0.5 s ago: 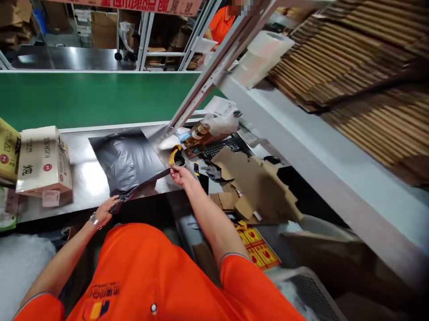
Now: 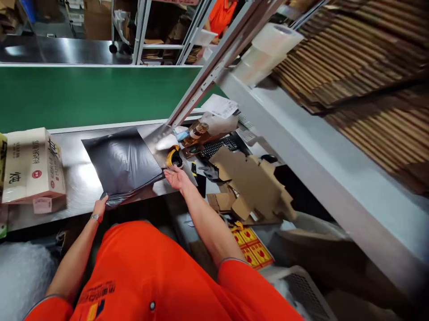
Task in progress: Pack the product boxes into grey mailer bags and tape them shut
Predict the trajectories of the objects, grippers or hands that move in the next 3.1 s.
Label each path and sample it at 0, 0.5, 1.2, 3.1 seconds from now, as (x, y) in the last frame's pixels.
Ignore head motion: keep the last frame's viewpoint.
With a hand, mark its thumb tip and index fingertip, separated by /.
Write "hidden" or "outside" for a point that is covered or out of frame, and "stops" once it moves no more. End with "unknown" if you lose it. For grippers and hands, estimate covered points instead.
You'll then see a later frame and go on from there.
grey mailer bag with box inside: (123, 164) (127, 165) (127, 162) (137, 157)
right hand: (174, 166)/(167, 167) (155, 178)/(154, 163) (148, 187)/(144, 181) (149, 172)/(149, 163)

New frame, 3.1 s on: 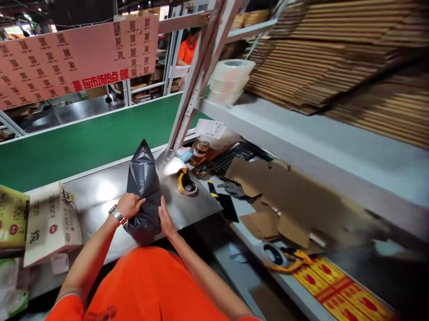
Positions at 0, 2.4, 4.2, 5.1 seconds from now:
grey mailer bag with box inside: (143, 194) (145, 202) (143, 202) (148, 203)
left hand: (147, 199)/(138, 208) (156, 183)/(145, 176) (165, 207)/(166, 193) (149, 229)/(137, 214)
right hand: (159, 209)/(159, 197) (155, 186)/(148, 183) (170, 180)/(166, 184) (179, 186)/(175, 188)

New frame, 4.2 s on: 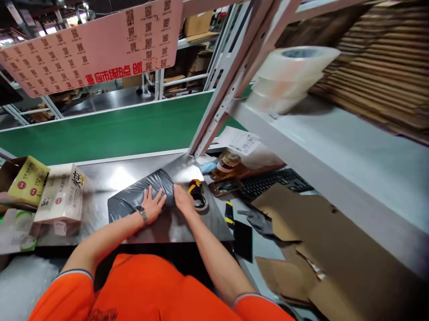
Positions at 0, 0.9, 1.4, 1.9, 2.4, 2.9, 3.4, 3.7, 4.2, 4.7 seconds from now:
grey mailer bag with box inside: (141, 199) (145, 202) (150, 206) (143, 206) (148, 205) (145, 203) (149, 203) (150, 202) (146, 201) (146, 201)
left hand: (161, 210)/(167, 197) (138, 226)/(130, 209) (132, 224)/(125, 206) (134, 216)/(135, 202) (115, 223)/(121, 215) (116, 217)/(121, 214) (116, 216)/(123, 212) (114, 220)/(122, 216) (121, 217)/(124, 205) (119, 218)/(123, 209)
right hand: (174, 186)/(170, 188) (182, 194)/(180, 195) (186, 212)/(186, 206) (141, 192)/(146, 179) (155, 223)/(143, 210) (159, 216)/(143, 208) (156, 219)/(143, 215) (155, 228)/(143, 216) (179, 214)/(176, 213) (182, 215)/(176, 218)

